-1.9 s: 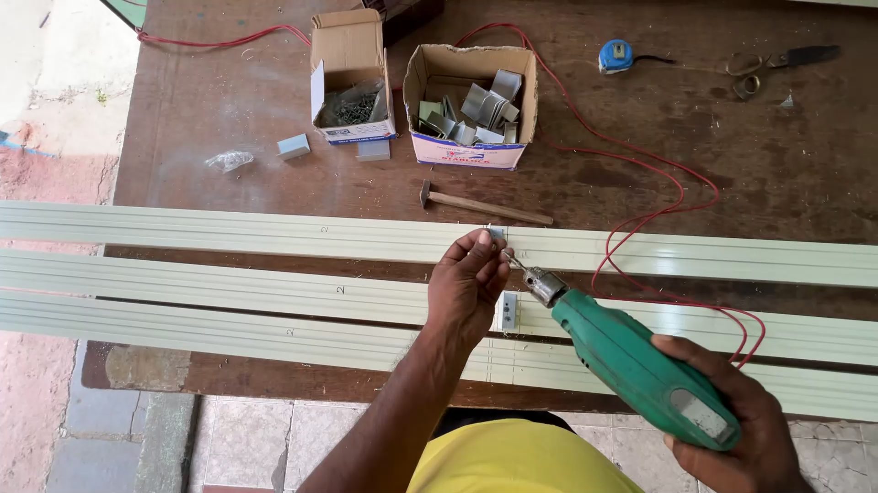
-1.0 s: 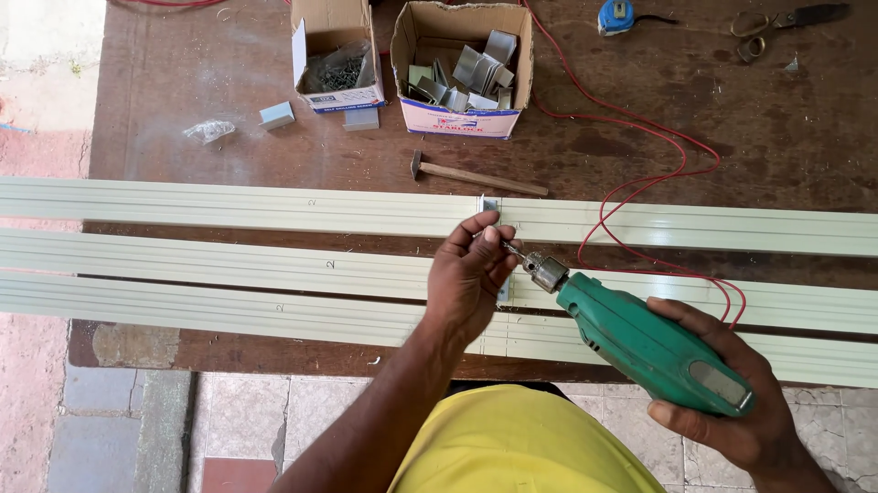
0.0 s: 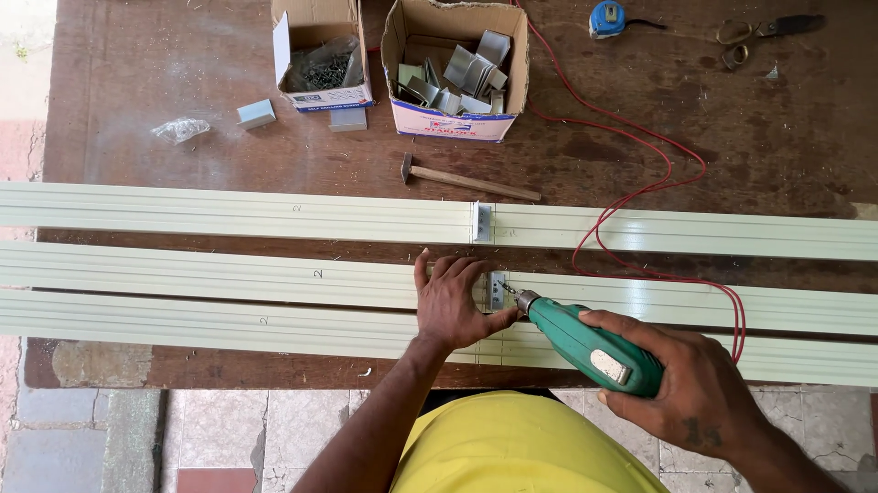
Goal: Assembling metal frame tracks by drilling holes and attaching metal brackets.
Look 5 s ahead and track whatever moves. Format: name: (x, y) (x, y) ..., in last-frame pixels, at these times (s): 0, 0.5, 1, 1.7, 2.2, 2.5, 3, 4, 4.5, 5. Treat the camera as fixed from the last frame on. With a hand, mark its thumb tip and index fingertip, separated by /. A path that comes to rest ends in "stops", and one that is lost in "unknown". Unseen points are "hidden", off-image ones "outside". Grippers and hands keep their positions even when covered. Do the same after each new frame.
green electric drill: (590, 348) (587, 326) (567, 290) (560, 299) (556, 336) (554, 337) (555, 334) (664, 304) (681, 344) (671, 355)
small dark screw: (502, 285) (504, 287) (505, 283) (496, 263) (500, 273) (501, 277) (500, 278) hidden hidden hidden
left hand: (523, 314)/(490, 267) (521, 309)/(492, 265) (501, 323)/(492, 257) (496, 310)/(494, 259) (489, 297)/(492, 256) (488, 295)/(491, 257) (487, 297)/(490, 256) (494, 311)/(489, 255) (481, 334)/(466, 280) (502, 305)/(493, 315)
right hand: (602, 398)/(592, 314) (597, 380)/(579, 299) (609, 337)/(544, 254) (586, 344)/(550, 269) (571, 370)/(544, 319) (581, 367)/(546, 331) (577, 365)/(545, 322) (671, 357)/(648, 270) (683, 393)/(681, 319) (688, 402)/(677, 331)

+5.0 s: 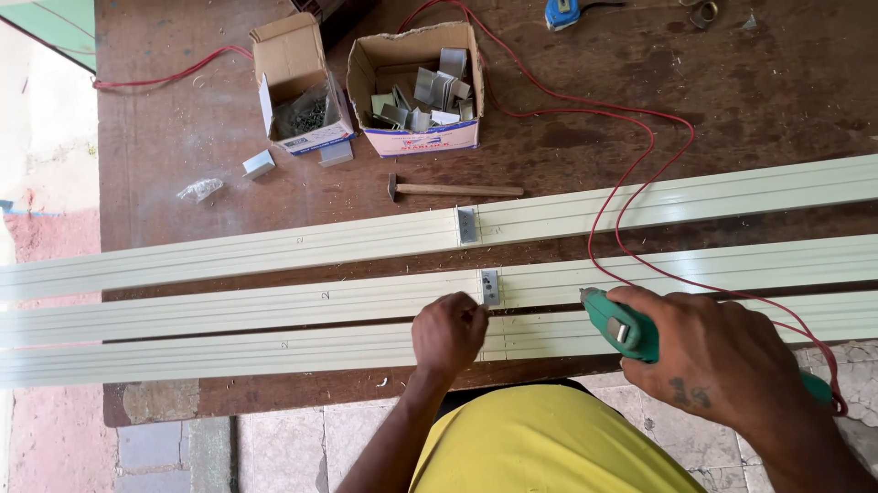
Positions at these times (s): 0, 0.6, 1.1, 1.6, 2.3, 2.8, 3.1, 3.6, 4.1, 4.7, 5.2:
green electric drill: (620, 326) (617, 319) (613, 326) (628, 326) (634, 379) (619, 375) (606, 328) (603, 328) (590, 331) (584, 341) (583, 346)
long cream metal track: (387, 296) (387, 296) (387, 296) (381, 292) (369, 245) (375, 253) stops
long cream metal track: (364, 346) (364, 346) (364, 346) (364, 346) (364, 346) (355, 341) (345, 322) (352, 325) stops
long cream metal track: (373, 238) (373, 238) (373, 238) (373, 238) (364, 206) (368, 213) stops
small metal angle bracket: (335, 153) (335, 153) (335, 153) (335, 153) (335, 153) (335, 153) (335, 153) (335, 153) (447, 269) (457, 303) (478, 293)
left hand: (481, 305)/(475, 316) (435, 286)/(436, 298) (480, 309)/(472, 315) (446, 300)/(452, 277) (429, 239)/(437, 231) (474, 370)/(462, 311) (462, 332)/(451, 276) (369, 174)/(353, 165) (442, 285)/(448, 285) (476, 303)/(457, 291) (470, 288)/(465, 277)
right hand: (637, 370)/(628, 302) (635, 368)/(625, 293) (635, 369)/(622, 303) (634, 374)/(628, 302) (646, 428)/(628, 347) (632, 426)/(621, 353) (617, 375)/(611, 302) (612, 378)/(611, 311) (601, 376)/(592, 309) (602, 387)/(591, 321) (600, 390)/(590, 321)

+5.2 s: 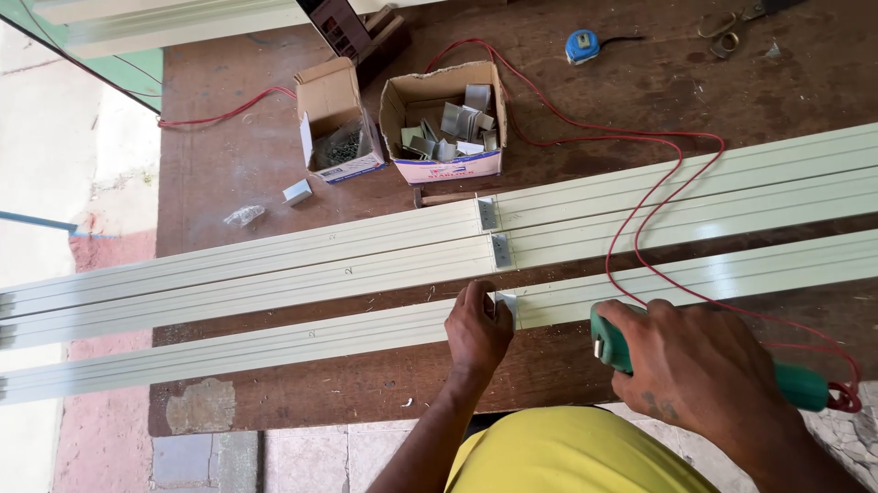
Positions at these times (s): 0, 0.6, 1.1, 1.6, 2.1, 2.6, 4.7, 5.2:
green electric drill: (612, 340) (626, 344) (634, 346) (621, 352) (609, 363) (610, 362) (601, 339) (700, 380)
small metal angle bracket: (506, 307) (516, 327) stops
small dark screw: hidden hidden hidden hidden hidden hidden (532, 306) (545, 268)
left hand: (498, 302)/(493, 292) (470, 279)/(462, 285) (356, 148)/(355, 146) (357, 151)/(354, 145) (345, 145)/(348, 141) (344, 168)/(347, 164) (518, 286)/(529, 290) (488, 355)/(474, 294)
right hand: (632, 380)/(617, 317) (640, 383)/(629, 320) (636, 376)/(638, 310) (624, 399)/(630, 325) (612, 404)/(610, 331) (620, 400)/(613, 332) outside (704, 435)/(725, 352)

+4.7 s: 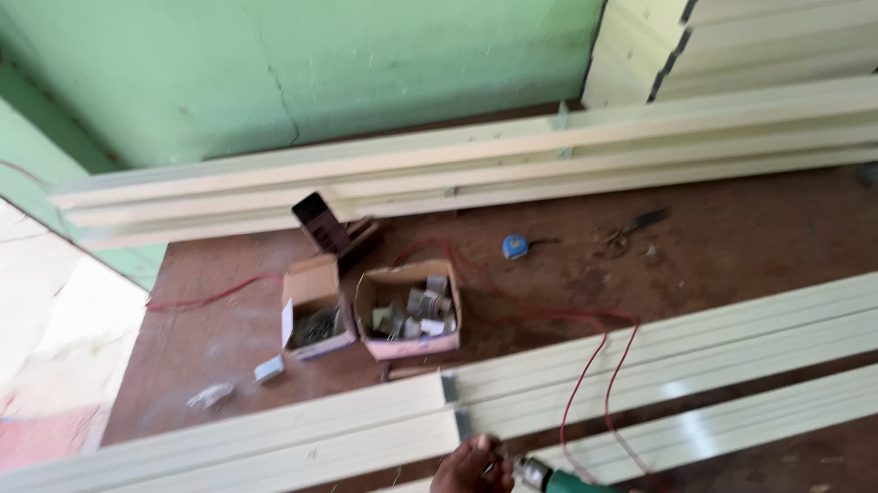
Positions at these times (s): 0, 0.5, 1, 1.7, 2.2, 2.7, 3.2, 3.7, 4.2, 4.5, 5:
green electric drill: (565, 482) outside outside (612, 480) (576, 477) (565, 477) (540, 473) (511, 452) (490, 465) stops
small dark screw: (499, 453) (511, 411) (507, 429) (497, 447) (493, 470) (492, 473) (483, 475) (475, 472) (467, 474) stops
left hand: (485, 434)/(495, 438) outside/(446, 445) outside/(463, 457) outside/(462, 462) stops
right hand: outside/(800, 444) outside/(660, 470) outside/(651, 476) outside/(607, 445) outside/(581, 447) outside/(565, 443) outside/(538, 443) (529, 486)/(505, 426) (527, 485)/(480, 444) stops

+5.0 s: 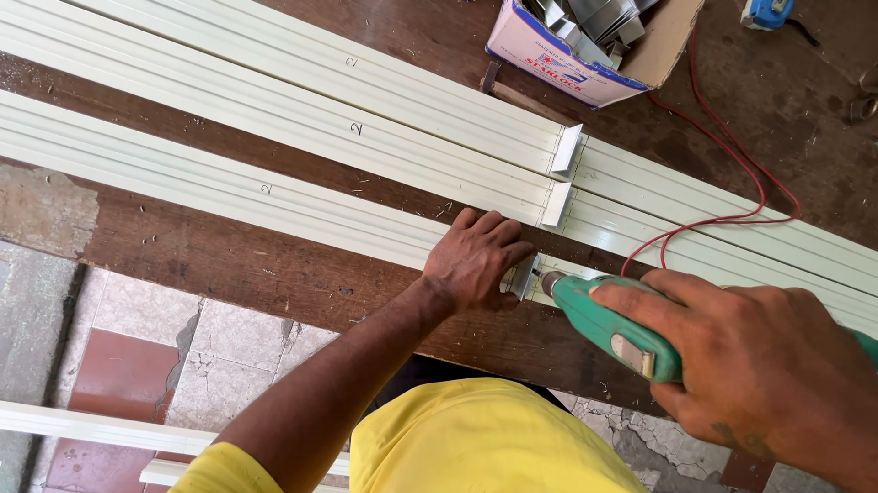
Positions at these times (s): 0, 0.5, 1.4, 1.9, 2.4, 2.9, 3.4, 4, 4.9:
green electric drill: (615, 325) (616, 321) (596, 317) (594, 311) (717, 334) (686, 398) (675, 390) (662, 393) (678, 396)
small metal angle bracket: (525, 277) (524, 276) (525, 275) (529, 266) (536, 260) stops
small dark screw: (535, 271) (534, 270) hidden hidden (548, 256) stops
small dark screw: hidden hidden hidden hidden hidden hidden (517, 191) (526, 200) (539, 194)
left hand: (512, 301)/(528, 246) (511, 303)/(526, 246) (512, 300)/(527, 243) (515, 291)/(531, 235) (517, 283)/(531, 223) (487, 249)/(485, 193) (541, 200)/(540, 217) (542, 214)/(559, 215) (556, 243)/(554, 227)
right hand: (664, 398)/(605, 285) (666, 396)/(607, 285) (646, 378)/(587, 286) (631, 364)/(589, 270) (742, 403)/(717, 297) (663, 445)/(712, 379) (656, 445)/(698, 373) (640, 443)/(685, 371) (651, 445)/(703, 373)

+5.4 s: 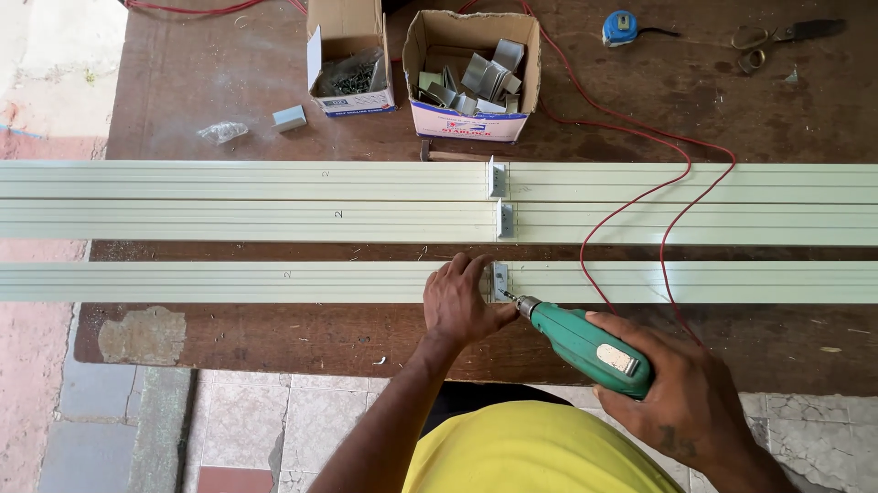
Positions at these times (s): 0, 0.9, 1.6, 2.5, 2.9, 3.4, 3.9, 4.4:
green electric drill: (590, 348) (546, 320) (537, 328) (544, 323) (666, 364) (622, 381) (631, 381) (625, 362)
small dark screw: hidden hidden hidden hidden hidden (487, 284) (495, 288) (525, 280)
left hand: (522, 309)/(484, 256) (499, 315)/(492, 264) (498, 315)/(492, 268) (499, 310)/(495, 259) (445, 285)/(442, 262) (475, 274)/(468, 264) (484, 279)/(473, 254) (526, 323)/(489, 251)
right hand: (592, 390)/(591, 312) (582, 358)/(535, 293) (568, 361)/(524, 323) (580, 358)/(533, 289) (660, 413)/(677, 338) (627, 437)/(633, 354) (636, 434)/(641, 350) (625, 406)/(634, 328)

